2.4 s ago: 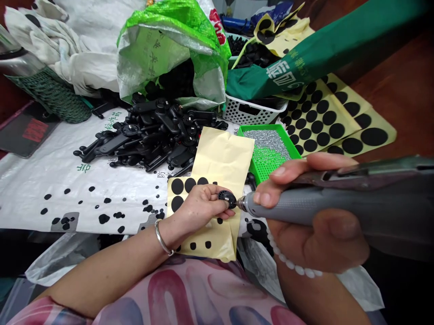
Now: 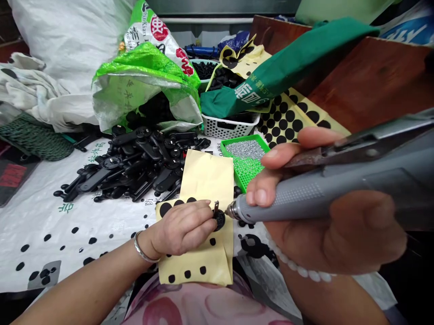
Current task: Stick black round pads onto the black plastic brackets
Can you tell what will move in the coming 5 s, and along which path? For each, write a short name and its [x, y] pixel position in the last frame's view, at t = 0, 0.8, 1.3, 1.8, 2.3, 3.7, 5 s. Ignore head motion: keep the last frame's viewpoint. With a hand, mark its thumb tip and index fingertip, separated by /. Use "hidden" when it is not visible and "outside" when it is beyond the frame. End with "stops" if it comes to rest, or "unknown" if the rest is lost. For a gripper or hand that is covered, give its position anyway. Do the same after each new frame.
black plastic disc with metal screw: [219, 218] [202, 203] [199, 201] [206, 205] [207, 210] [209, 214] [211, 218]
left hand: [206, 227]/[220, 226] [194, 207]/[206, 194] [206, 205]/[203, 201] [212, 210]/[208, 212] [216, 213]/[211, 214] [218, 217]/[214, 219] [219, 222]/[215, 226]

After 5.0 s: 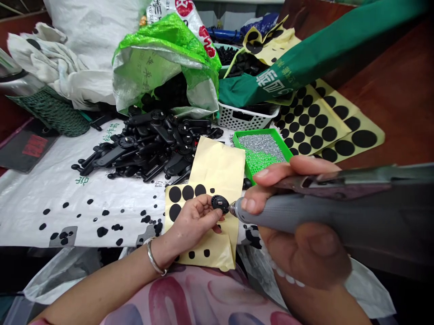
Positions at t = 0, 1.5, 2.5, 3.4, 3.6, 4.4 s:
gray electric screwdriver: hidden outside [356, 78] stops
black plastic disc with metal screw: [220, 204] [233, 185] [235, 176] [209, 222] [205, 226] [207, 221]
left hand: [228, 209]/[224, 212] [240, 193]/[237, 191] [243, 183]/[238, 181] [202, 226]/[207, 224] [199, 225]/[205, 223] [193, 222]/[198, 221]
right hand: [309, 226]/[301, 162] [386, 136]/[378, 114] unknown

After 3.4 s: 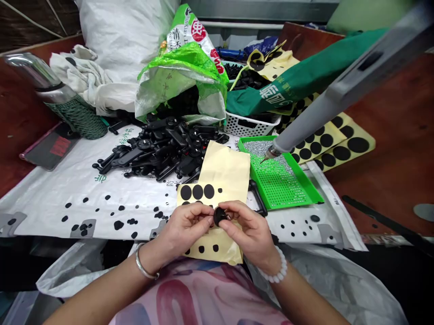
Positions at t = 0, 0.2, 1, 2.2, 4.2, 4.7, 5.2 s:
black plastic disc with metal screw: [220, 216] [217, 219] [218, 214] [207, 213] hidden hidden [235, 214]
dark green cloth bag: [305, 77] [305, 77] [305, 77] [305, 77] [305, 77] [309, 72] [314, 66]
left hand: [214, 219]/[218, 218] [210, 219]/[216, 218] [205, 216]/[210, 215] [196, 213]/[202, 216] unknown
right hand: [223, 222]/[220, 206] [217, 229]/[217, 208] [216, 221]/[220, 203] [215, 218]/[210, 216] unknown

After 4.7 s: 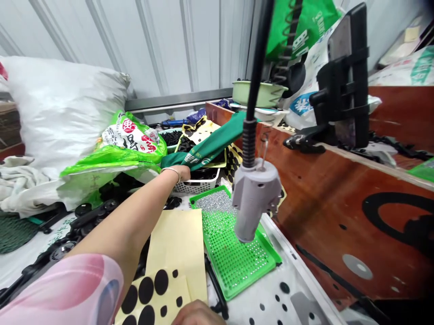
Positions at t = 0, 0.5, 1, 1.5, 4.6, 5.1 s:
yellow sheet with black round pads: [153, 305] [153, 305] [153, 305] outside hidden hidden
blank yellow backing sheet: [178, 246] [178, 246] [178, 246] [168, 241] hidden hidden
dark green cloth bag: [220, 140] [217, 140] [187, 165] stops

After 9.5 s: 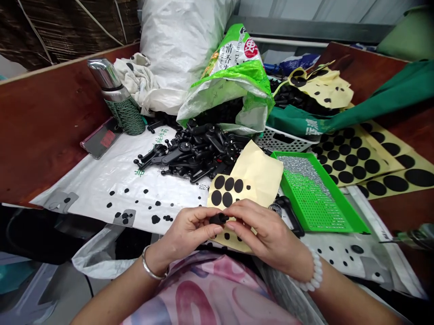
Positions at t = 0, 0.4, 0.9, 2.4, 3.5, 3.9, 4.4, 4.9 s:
black plastic disc with metal screw: [275, 209] [275, 209] [275, 209] [275, 209] [278, 214] [267, 220] [263, 228] [260, 232]
black plastic cylindrical sleeve: [215, 219] [216, 228] [220, 232] [232, 231] [234, 226] [237, 230] [243, 236] [242, 245]
small black plastic insert: [223, 218] [225, 230] [227, 232] [242, 232] [240, 227] [244, 230] [249, 236] [249, 244]
left hand: [222, 229]/[227, 218] [221, 234]/[229, 228] [224, 240]/[232, 231] [236, 237]/[241, 233] [237, 232]/[240, 222] [238, 235]/[244, 227] [241, 235]/[251, 245] [239, 236]/[253, 257]
right hand: [233, 223]/[222, 218] [236, 233]/[226, 228] [235, 235]/[231, 237] [249, 238]/[246, 233] [283, 215]/[280, 212] [274, 219]/[273, 214] [274, 231]/[271, 224] [270, 235]/[265, 229]

